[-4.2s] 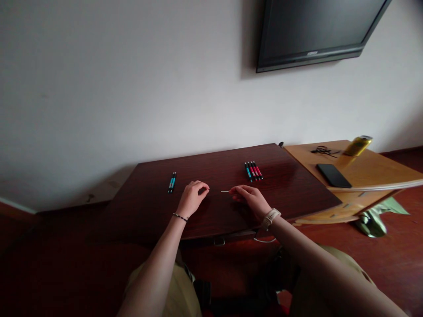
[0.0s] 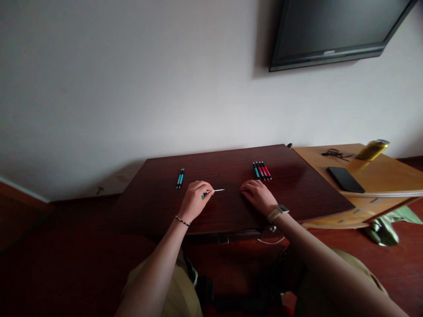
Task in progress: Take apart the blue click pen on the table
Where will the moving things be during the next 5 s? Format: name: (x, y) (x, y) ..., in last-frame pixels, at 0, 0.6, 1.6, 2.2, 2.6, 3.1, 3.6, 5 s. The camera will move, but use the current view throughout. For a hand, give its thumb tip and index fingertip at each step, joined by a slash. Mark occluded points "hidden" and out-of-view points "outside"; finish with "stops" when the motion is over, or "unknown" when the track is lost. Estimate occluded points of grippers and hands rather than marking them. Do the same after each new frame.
thin white ink refill: (215, 190) (222, 192) (224, 193) (227, 194) (229, 196) (228, 198) (223, 197) (217, 194)
left hand: (212, 191)/(213, 194) (218, 193)/(218, 195) (220, 193)/(221, 195) (223, 197)/(228, 194) (228, 204)/(232, 202) (231, 214)/(232, 211) (225, 210)/(226, 210) (219, 206)/(219, 208)
right hand: (244, 191)/(241, 191) (229, 192)/(226, 192) (231, 193)/(230, 194) (232, 194)/(229, 195) (232, 195)/(229, 193) (231, 197)/(226, 197) (227, 201)/(221, 199) (225, 204)/(214, 198)

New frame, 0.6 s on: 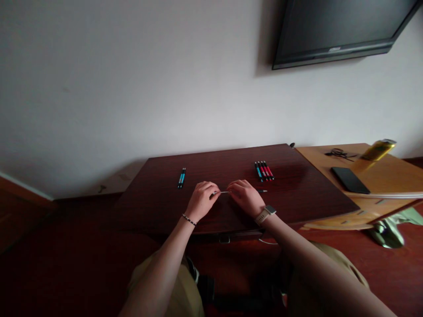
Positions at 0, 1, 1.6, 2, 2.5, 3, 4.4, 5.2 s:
thin white ink refill: (223, 192) (226, 193) (229, 194) (231, 196) (230, 198) (225, 196) (219, 194) (219, 192)
left hand: (220, 193)/(220, 195) (222, 193)/(223, 195) (225, 197)/(230, 194) (230, 204)/(234, 202) (232, 214)/(234, 211) (227, 210)/(228, 210) (220, 206)/(221, 208) (220, 205)/(221, 206)
right hand: (231, 192)/(227, 192) (233, 193)/(232, 194) (234, 193)/(231, 195) (234, 195)/(231, 193) (232, 197)/(228, 197) (228, 201)/(223, 198) (226, 204)/(216, 198) (226, 204)/(216, 195)

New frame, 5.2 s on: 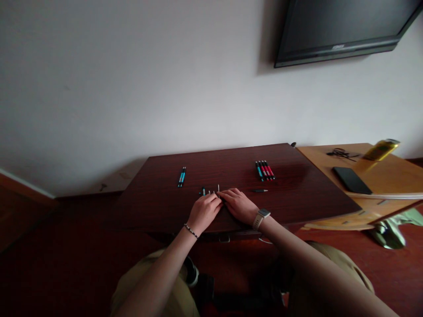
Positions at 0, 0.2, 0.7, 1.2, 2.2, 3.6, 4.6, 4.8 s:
black pen grip section with silver tip: (261, 191) (261, 191) (261, 191) (261, 191) (261, 191) (264, 189) (227, 192) (224, 193)
left hand: (220, 204)/(222, 205) (221, 204)/(222, 205) (222, 202)/(223, 204) (225, 199)/(227, 201) (238, 195)/(239, 196) (236, 196)/(237, 199) (224, 196)/(224, 196) (223, 196)/(223, 196)
right hand: (227, 203)/(216, 194) (227, 203)/(216, 194) (227, 204)/(216, 195) (229, 203)/(221, 198) (242, 193)/(235, 190) (267, 191)/(261, 187) (235, 190)/(228, 185) (230, 191)/(223, 185)

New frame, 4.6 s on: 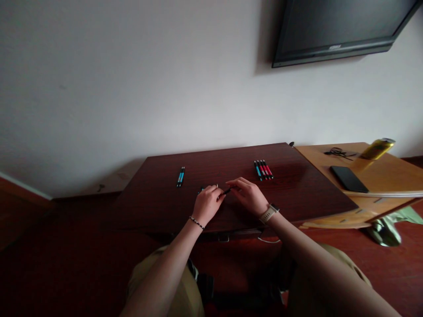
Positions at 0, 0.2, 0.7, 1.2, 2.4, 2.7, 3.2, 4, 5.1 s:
right hand: (234, 189)/(226, 185) (229, 190)/(222, 185) (225, 190)/(220, 186) (229, 191)/(224, 186) (231, 190)/(226, 186) (231, 190)/(226, 185) (232, 189)/(227, 185) (237, 187)/(231, 184) (232, 193)/(228, 189)

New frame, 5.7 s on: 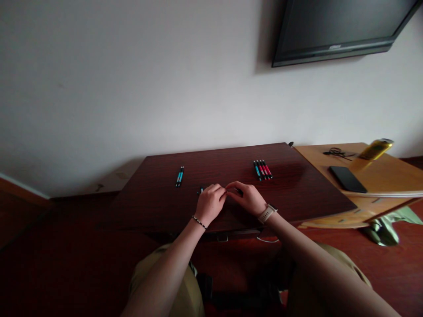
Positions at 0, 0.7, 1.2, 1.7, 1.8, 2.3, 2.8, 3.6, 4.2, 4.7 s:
left hand: (225, 193)/(227, 196) (226, 192)/(227, 194) (227, 192)/(228, 194) (225, 192)/(225, 195) (224, 192)/(225, 194) (225, 193)/(227, 193) (223, 193)/(224, 193) (211, 194)/(212, 197) (204, 198)/(206, 200) (203, 198)/(205, 200)

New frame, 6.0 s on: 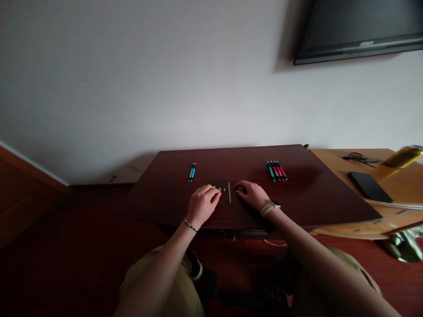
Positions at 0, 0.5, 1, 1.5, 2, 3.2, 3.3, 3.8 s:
black pen grip section with silver tip: hidden (214, 199) (214, 198) (222, 196) hidden (248, 188) stops
left hand: (219, 194)/(220, 196) (219, 194)/(221, 196) (219, 194)/(221, 196) (227, 192)/(228, 194) (242, 193)/(245, 191) (245, 190)/(246, 191) (246, 190)/(245, 191) (246, 190)/(243, 193)
right hand: (238, 191)/(236, 188) (235, 191)/(233, 188) (235, 192)/(233, 187) (239, 194)/(235, 183) (246, 195)/(237, 180) (252, 192)/(247, 190) stops

